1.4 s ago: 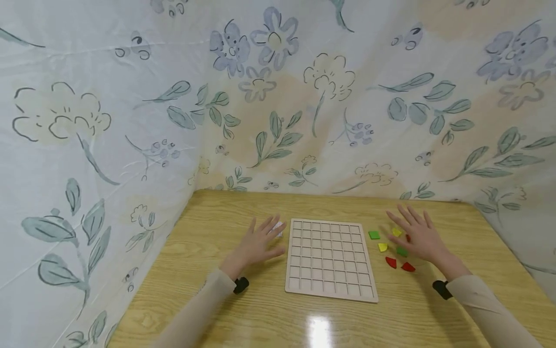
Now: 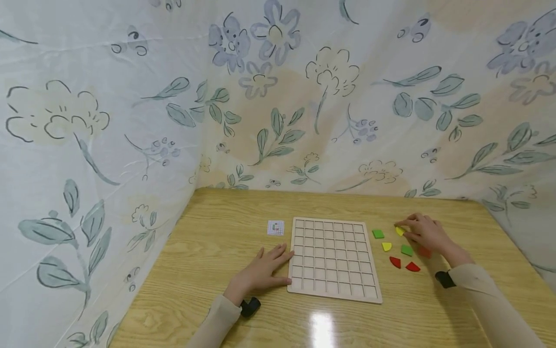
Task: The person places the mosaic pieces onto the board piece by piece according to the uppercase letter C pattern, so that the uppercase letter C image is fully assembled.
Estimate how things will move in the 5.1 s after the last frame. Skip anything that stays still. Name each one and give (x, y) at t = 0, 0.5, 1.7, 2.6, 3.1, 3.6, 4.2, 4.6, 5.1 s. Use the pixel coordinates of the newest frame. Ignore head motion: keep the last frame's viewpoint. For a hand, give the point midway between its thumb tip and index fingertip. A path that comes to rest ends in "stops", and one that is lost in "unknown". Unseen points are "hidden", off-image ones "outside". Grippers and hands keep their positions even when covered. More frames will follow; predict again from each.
yellow quarter-circle mosaic piece: (400, 231) (398, 231) (381, 225) (357, 222) (344, 222) (334, 225) (323, 229) stops
right hand: (403, 230) (403, 232) (387, 227) (362, 224) (348, 224) (338, 226) (327, 231) stops

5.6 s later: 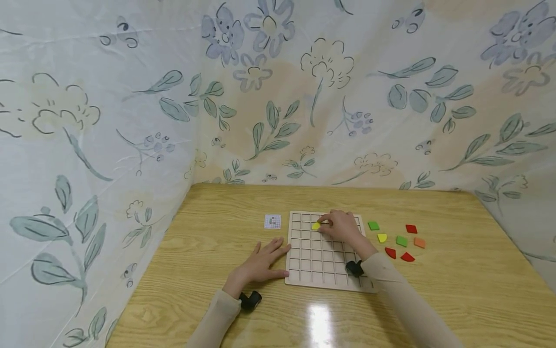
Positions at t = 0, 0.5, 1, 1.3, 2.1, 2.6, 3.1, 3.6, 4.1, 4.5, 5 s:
right hand: (319, 227) (321, 227) (328, 226) (336, 225) (362, 227) (381, 230) (397, 228) (410, 228) (417, 231) stops

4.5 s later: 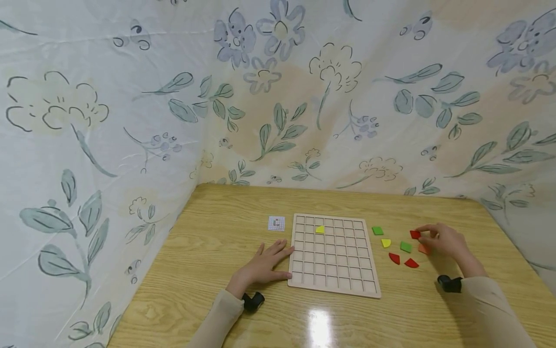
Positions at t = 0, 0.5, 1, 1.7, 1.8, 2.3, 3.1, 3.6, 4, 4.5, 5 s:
red square mosaic piece: (415, 234) (414, 233) (405, 227) (382, 222) (379, 222) (363, 221) (346, 223) (338, 226) (332, 229) stops
right hand: (422, 237) (420, 235) (411, 230) (388, 225) (385, 224) (369, 224) (351, 226) (342, 228) (337, 229) stops

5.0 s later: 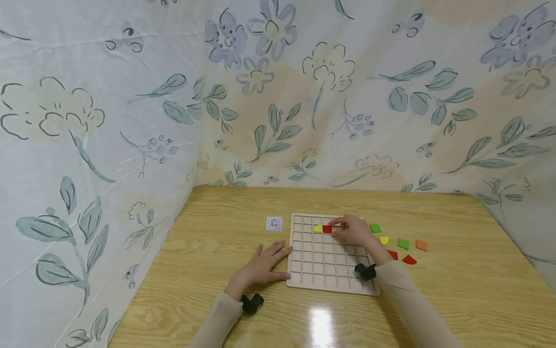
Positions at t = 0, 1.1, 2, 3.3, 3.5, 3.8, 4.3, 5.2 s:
yellow quarter-circle mosaic piece: (384, 240) hidden hidden (383, 238) (383, 237) (382, 237) (376, 233) (351, 228)
right hand: (333, 230) (357, 231) (382, 235) (387, 240) (387, 240) (386, 239) (380, 235) (354, 228)

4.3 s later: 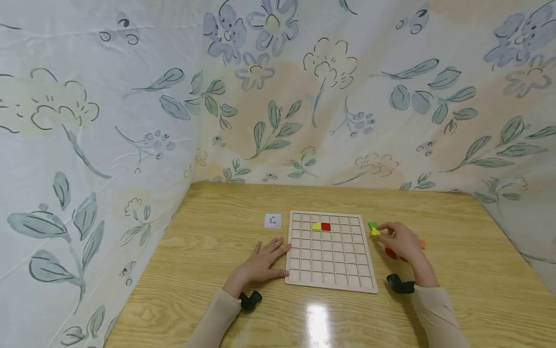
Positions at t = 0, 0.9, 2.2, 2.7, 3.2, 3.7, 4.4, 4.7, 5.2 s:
yellow quarter-circle mosaic piece: (375, 232) (351, 227) (335, 228) stops
right hand: (379, 233) (353, 227) (338, 229) (342, 227) (355, 228) (365, 228) (378, 226) stops

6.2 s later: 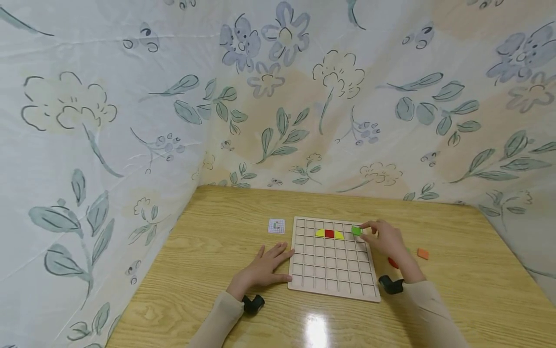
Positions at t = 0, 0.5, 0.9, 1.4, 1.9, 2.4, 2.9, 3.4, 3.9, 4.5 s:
green square mosaic piece: (356, 230) (343, 229) (335, 232) (326, 235) (321, 239) stops
right hand: (363, 232) (351, 231) (341, 233) (333, 238) (327, 241) (325, 240) (324, 240) (326, 241) (331, 241) (344, 242)

